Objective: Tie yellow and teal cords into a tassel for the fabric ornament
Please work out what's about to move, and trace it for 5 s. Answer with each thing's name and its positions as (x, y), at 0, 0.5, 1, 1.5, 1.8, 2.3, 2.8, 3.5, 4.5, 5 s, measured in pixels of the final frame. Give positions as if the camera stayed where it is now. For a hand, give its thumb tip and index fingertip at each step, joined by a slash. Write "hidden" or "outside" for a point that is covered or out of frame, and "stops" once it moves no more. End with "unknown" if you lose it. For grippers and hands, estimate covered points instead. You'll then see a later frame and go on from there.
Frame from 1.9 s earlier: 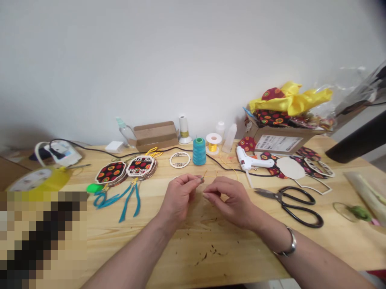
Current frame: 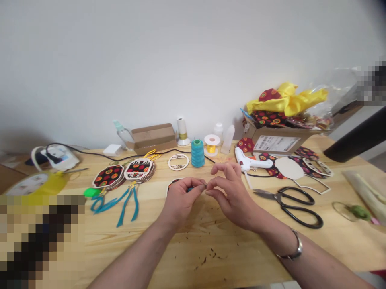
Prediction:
teal tassel with yellow cord tie: (193, 189) (195, 191) (198, 193) (198, 193) (196, 192) (196, 193) (197, 196) (192, 191) (189, 187) (189, 188)
left hand: (206, 185)/(207, 186) (209, 189)/(210, 192) (210, 191)/(212, 196) (209, 190)/(212, 193) (210, 190)/(211, 192) (209, 190)/(211, 193) (209, 192)/(213, 194) (204, 185)/(205, 188) (199, 181)/(199, 183) (199, 182)/(200, 183)
right hand: (213, 187)/(209, 192) (216, 189)/(214, 195) (217, 191)/(215, 198) (214, 187)/(213, 195) (213, 185)/(209, 191) (214, 181)/(209, 185) (209, 188)/(210, 192) (209, 197)/(205, 202) (202, 190)/(199, 184) (203, 191)/(201, 202)

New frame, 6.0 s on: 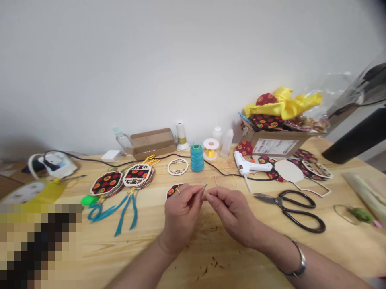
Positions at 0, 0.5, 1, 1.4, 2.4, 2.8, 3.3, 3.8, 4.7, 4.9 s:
teal tassel with yellow cord tie: (201, 189) (201, 190) (200, 190) (195, 181) (205, 192) (208, 191) (215, 180) (217, 178) (201, 184) (205, 188)
left hand: (201, 193)/(205, 189) (201, 194)/(204, 195) (200, 193)/(203, 197) (196, 181)/(196, 185) (203, 186)/(212, 193) (210, 191)/(213, 194) (209, 190)/(210, 197) (209, 189)/(218, 202) (204, 187)/(208, 191) (209, 191)/(210, 201)
right hand: (209, 198)/(205, 207) (209, 197)/(209, 209) (208, 204)/(212, 217) (199, 260)/(206, 263) (210, 184)/(214, 191) (210, 187)/(213, 192) (227, 166)/(231, 176) (224, 176)/(222, 180) (210, 197)/(213, 205) (207, 190)/(206, 186)

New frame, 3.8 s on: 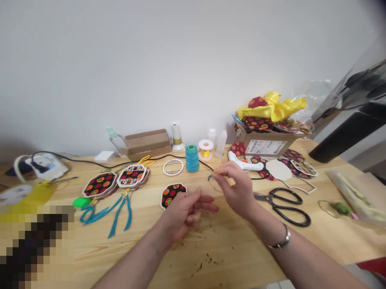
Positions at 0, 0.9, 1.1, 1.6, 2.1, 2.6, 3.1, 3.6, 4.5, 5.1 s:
teal tassel with yellow cord tie: (210, 177) (195, 183) (200, 187) (185, 178) (182, 176) (201, 187) (191, 180) (202, 188) (208, 197) (202, 195)
left hand: (203, 188)/(212, 200) (198, 186)/(202, 190) (203, 190)/(204, 199) (187, 179)/(192, 181) (185, 178)/(189, 180) (202, 190)/(206, 194) (193, 183)/(198, 187) (205, 192)/(209, 197) (210, 198)/(214, 205) (203, 188)/(209, 200)
right hand: (217, 174)/(215, 179) (203, 195)/(207, 203) (201, 189)/(201, 185) (213, 177)/(209, 183) (219, 176)/(213, 177) (204, 181)/(200, 181) (234, 183)/(228, 187) (204, 186)/(201, 186) (211, 186)/(199, 179) (209, 188)/(205, 192)

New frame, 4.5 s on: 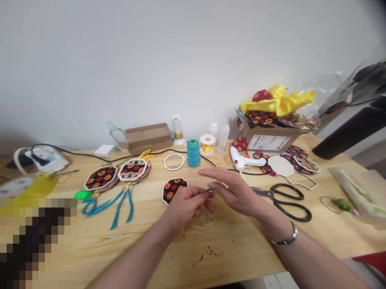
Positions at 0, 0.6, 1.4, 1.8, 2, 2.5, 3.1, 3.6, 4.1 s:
teal tassel with yellow cord tie: (210, 191) (203, 189) (205, 188) (207, 183) (210, 180) (207, 189) (207, 189) (207, 185) (203, 181)
left hand: (211, 192)/(215, 199) (204, 183)/(211, 194) (208, 187)/(207, 196) (205, 186)/(204, 194) (205, 186)/(203, 194) (208, 189)/(208, 197) (206, 187)/(207, 196) (201, 182)/(200, 189) (159, 166)/(157, 159)
right hand: (213, 181)/(200, 173) (210, 182)/(206, 187) (211, 184)/(206, 189) (215, 176)/(213, 181) (221, 170)/(218, 175) (210, 186)/(204, 193) (214, 187)/(209, 191) (211, 185)/(210, 190) (204, 182)/(204, 187)

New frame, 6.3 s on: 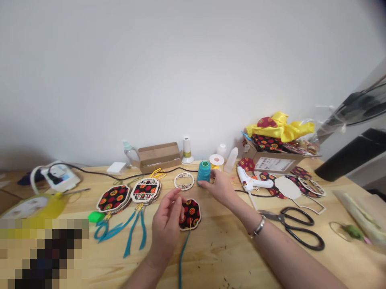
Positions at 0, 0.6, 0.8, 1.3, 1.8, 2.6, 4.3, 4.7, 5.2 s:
teal thread cone: (204, 173) (188, 171) stops
white spool of yellow cord: (216, 163) (216, 163) (216, 163) (216, 163) (216, 163) hidden (226, 154) (230, 150) (274, 151)
length of yellow cord: hidden hidden hidden hidden hidden (213, 212) (229, 230) (221, 241) (215, 257)
left hand: (182, 198)/(181, 189) (186, 200)/(183, 189) (187, 200)/(185, 189) (188, 198)/(184, 189) (191, 200)/(192, 196) (216, 218)/(217, 223) (209, 275)/(218, 284) unknown
right hand: (201, 180)/(207, 175) (194, 184)/(194, 184) (236, 182)/(234, 188) (252, 179)/(251, 181) (235, 191)/(235, 196) (220, 174)/(208, 171) (236, 162)/(232, 145) (239, 138)/(229, 144) (282, 136)/(276, 131)

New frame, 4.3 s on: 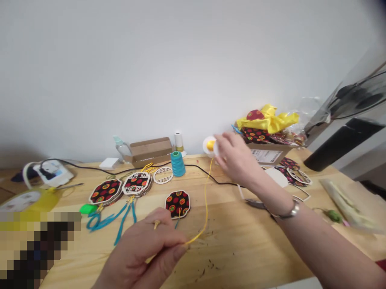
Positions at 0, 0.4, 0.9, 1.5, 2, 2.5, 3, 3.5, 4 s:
white spool of yellow cord: (211, 146) (214, 143) (253, 141) (200, 159) (203, 158) (207, 161) stops
length of yellow cord: (206, 213) (203, 225) (196, 240) (196, 216) (199, 215) (207, 206) (209, 191) (202, 202) (212, 204)
right hand: (219, 153)/(215, 136) (221, 129)/(214, 136) (258, 126)/(255, 121) (193, 159)/(202, 154) (196, 160)/(205, 150) (206, 180)/(207, 186) (209, 149)/(212, 151) (200, 160)/(191, 159) (256, 163)/(247, 159)

